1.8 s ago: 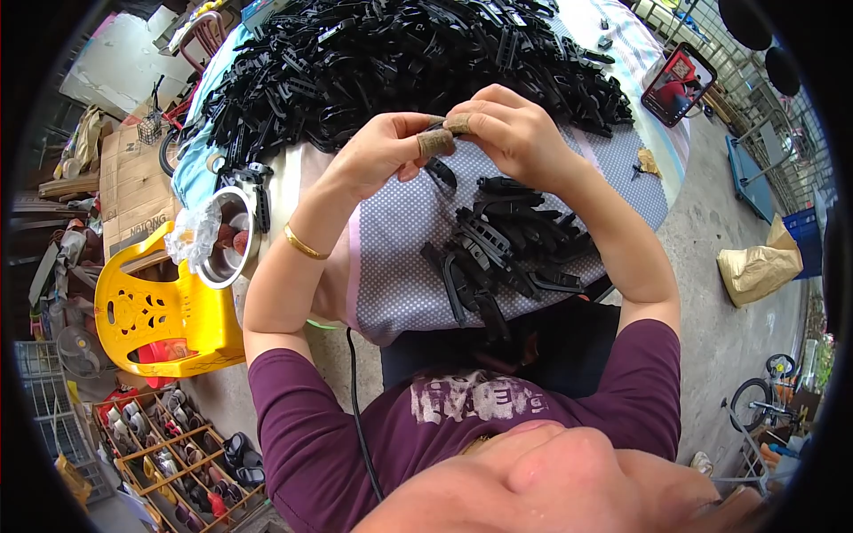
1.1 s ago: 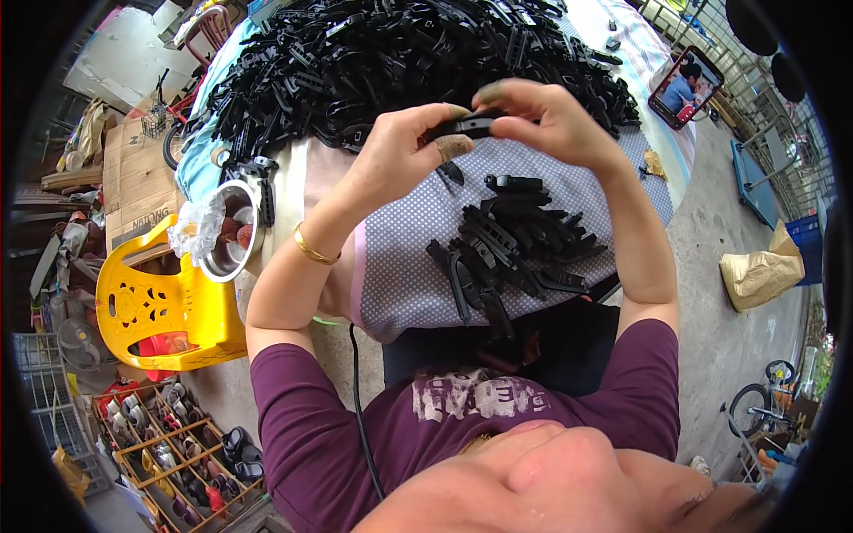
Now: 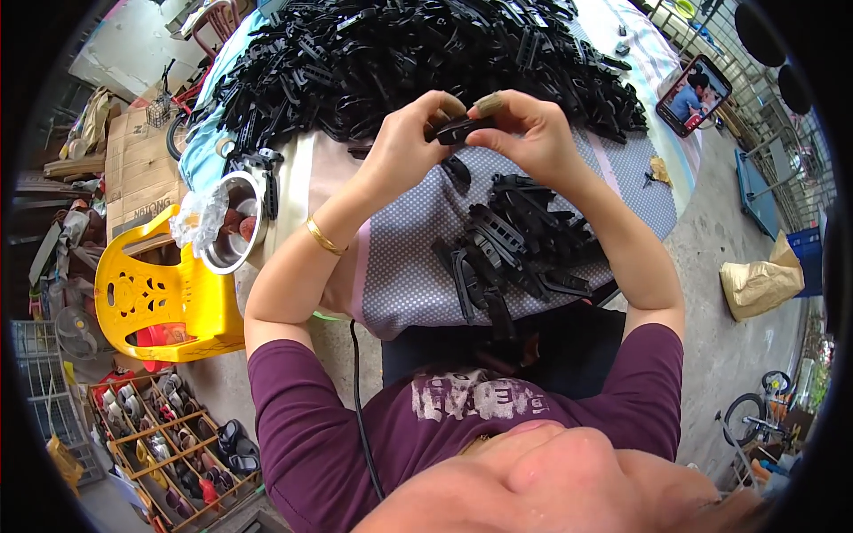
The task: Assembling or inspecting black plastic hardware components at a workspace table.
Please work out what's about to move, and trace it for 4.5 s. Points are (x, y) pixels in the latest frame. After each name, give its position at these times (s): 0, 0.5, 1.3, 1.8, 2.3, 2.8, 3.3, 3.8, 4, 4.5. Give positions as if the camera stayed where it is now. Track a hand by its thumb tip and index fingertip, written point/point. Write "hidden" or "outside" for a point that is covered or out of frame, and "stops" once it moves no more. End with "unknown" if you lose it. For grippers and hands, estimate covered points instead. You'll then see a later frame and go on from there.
black plastic clip: (456, 169) (456, 169) (456, 169) (459, 150) (462, 132) (466, 123) (468, 135) (462, 187) (471, 188) (471, 188)
black plastic clip: hidden hidden hidden hidden hidden hidden hidden (391, 142) (431, 131) (445, 119)
left hand: (455, 146)/(457, 113) (460, 137)/(464, 107) (468, 137)/(474, 89) (484, 225)/(499, 187) (428, 121)/(434, 108) (458, 120)/(464, 118) (460, 147)/(469, 118) (372, 163)/(376, 99) (407, 155)/(422, 103) (437, 118)/(424, 69)
right hand: (470, 141)/(469, 115) (476, 145)/(476, 117) (483, 137)/(484, 106) (460, 175)/(449, 148) (485, 157)/(466, 132) (480, 136)/(477, 114) (479, 154)/(474, 122) (474, 186)/(472, 163) (460, 145)/(455, 121) (499, 125)/(477, 92)

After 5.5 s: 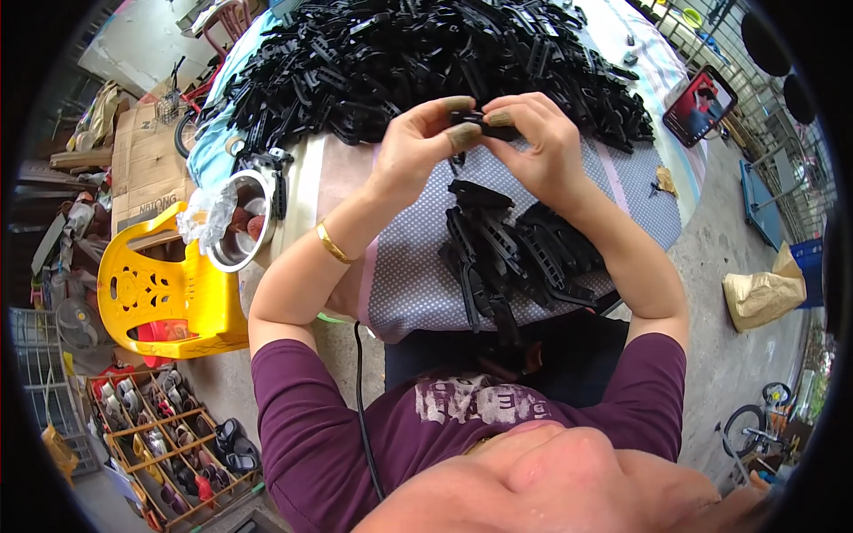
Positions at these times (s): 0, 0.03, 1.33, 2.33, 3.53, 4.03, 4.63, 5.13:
black plastic clip: (482, 124) (482, 126) (468, 168) (482, 167) (482, 167) (502, 167) hidden hidden
black plastic clip: hidden hidden (401, 147) (469, 127) (475, 129) (514, 214) hidden hidden
left hand: (466, 130)/(473, 106) (465, 130)/(470, 106) (392, 128)/(394, 118) (459, 136)/(473, 105) (463, 142)/(472, 102) (464, 101)/(486, 83) (464, 86)/(473, 90) (470, 87)/(475, 111)
right hand: (489, 137)/(498, 118) (485, 138)/(494, 118) (483, 169)/(470, 155) (484, 124)/(475, 112) (495, 142)/(493, 122) (507, 172)/(497, 158) (512, 102)/(502, 74) (506, 110)/(505, 104)

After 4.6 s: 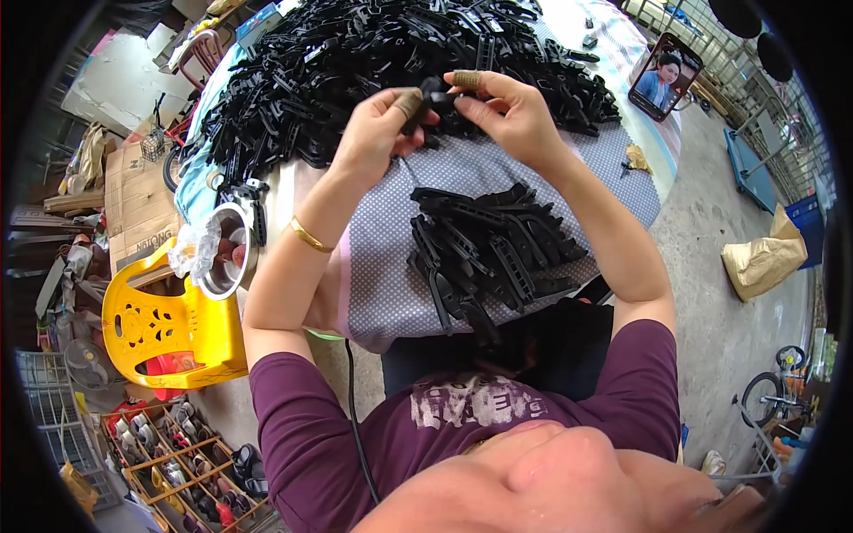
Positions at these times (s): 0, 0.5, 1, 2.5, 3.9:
black plastic clip: (424, 104) (430, 118) (433, 112) (481, 184) hidden
left hand: (413, 96)/(424, 98) (418, 97)/(428, 119) (437, 125)/(438, 117) (410, 110)/(423, 104) (422, 115)/(434, 122)
right hand: (459, 104)/(445, 78) (453, 114)/(453, 108) (449, 121)/(454, 116) (443, 109)/(435, 97) (440, 134)/(440, 111)

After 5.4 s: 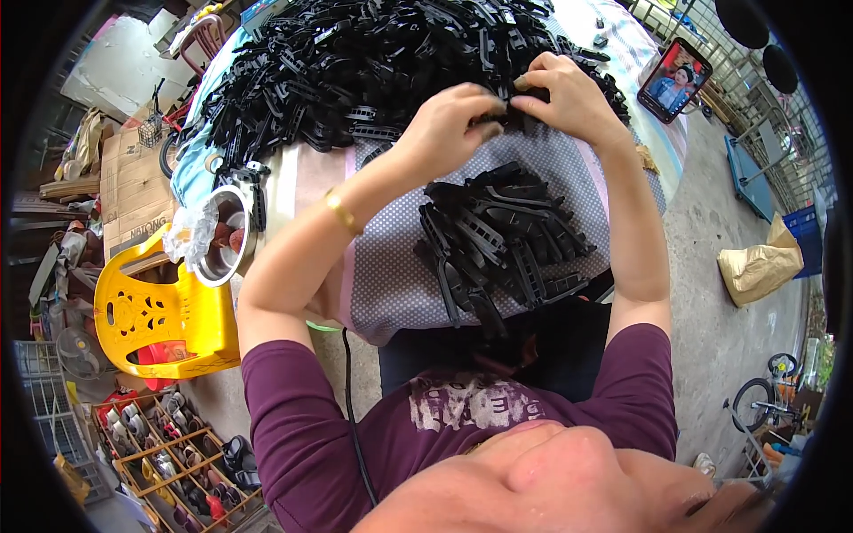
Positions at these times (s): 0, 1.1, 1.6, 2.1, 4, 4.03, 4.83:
black plastic clip: (490, 117) (436, 91) (449, 94) (471, 109) hidden hidden hidden
left hand: (497, 133)/(506, 112) (450, 119)/(442, 88) (455, 113)/(448, 82) (456, 107)/(462, 90) (449, 123)/(453, 98) (443, 124)/(449, 102) (463, 116)/(465, 87)
right hand: (524, 101)/(528, 82) (528, 76)/(516, 61) (465, 102)/(468, 90) (471, 125)/(462, 96) (515, 86)/(496, 67) (505, 87)/(485, 67) (478, 125)/(472, 85)

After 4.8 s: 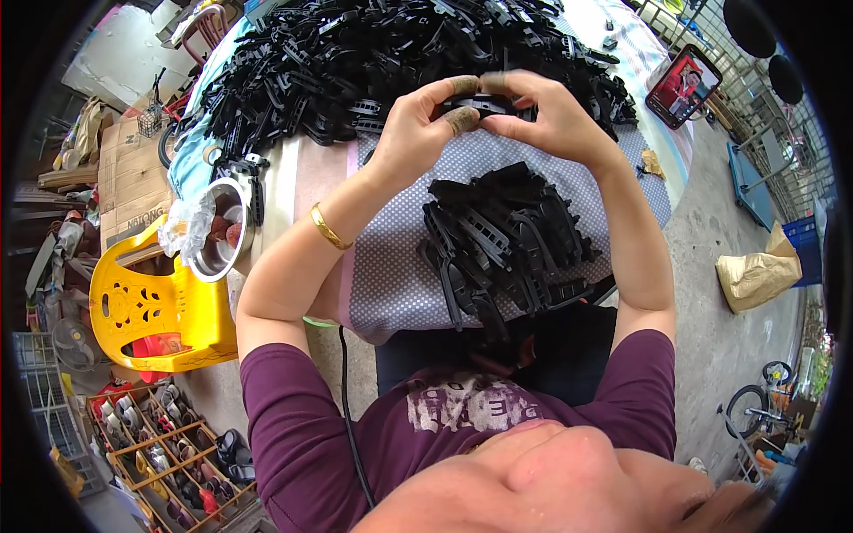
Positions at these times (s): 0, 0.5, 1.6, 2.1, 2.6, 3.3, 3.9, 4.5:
black plastic clip: (480, 105) (507, 146) (502, 174) hidden hidden hidden hidden hidden
black plastic clip: hidden hidden hidden (467, 115) (467, 81) (478, 100) (477, 90) (565, 223)
left hand: (470, 113)/(472, 83) (500, 156)/(512, 128) (458, 133)/(476, 89) (456, 126)/(467, 113) (462, 100)/(460, 85) (471, 106)/(473, 82) (472, 102)/(475, 70) (540, 139)/(559, 137)
right hand: (486, 122)/(480, 81) (548, 55)/(528, 49) (568, 58)/(569, 47) (486, 123)/(481, 96) (480, 95)/(482, 63) (482, 107)/(476, 65) (480, 119)/(476, 94) (613, 86)/(597, 65)

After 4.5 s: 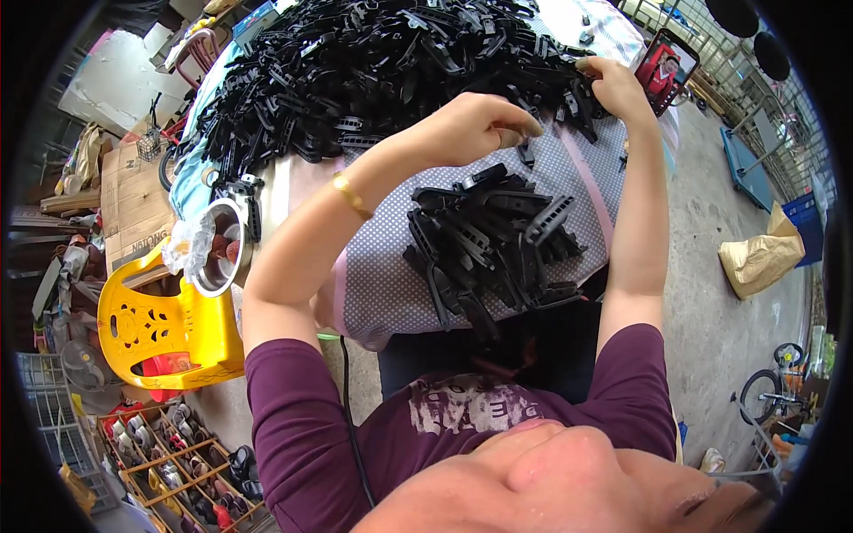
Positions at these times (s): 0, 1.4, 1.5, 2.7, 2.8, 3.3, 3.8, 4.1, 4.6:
black plastic clip: hidden hidden hidden (476, 116) (478, 115) (450, 101) (450, 102) (463, 106) (471, 96)
left hand: (517, 140)/(537, 136) (464, 109)/(463, 77) (463, 110)/(463, 77) (490, 127)/(476, 90) (475, 120)/(469, 91) (443, 107)/(448, 90) (441, 108)/(449, 90) (453, 117)/(467, 99) (454, 101)/(463, 82)
right hand: (592, 80)/(575, 61) (483, 107)/(480, 70) (482, 112)/(479, 79) (473, 95)/(468, 87) (487, 79)/(481, 76) (494, 147)/(498, 128) (495, 85)/(500, 69) (478, 89)/(480, 71) (474, 103)/(475, 79)

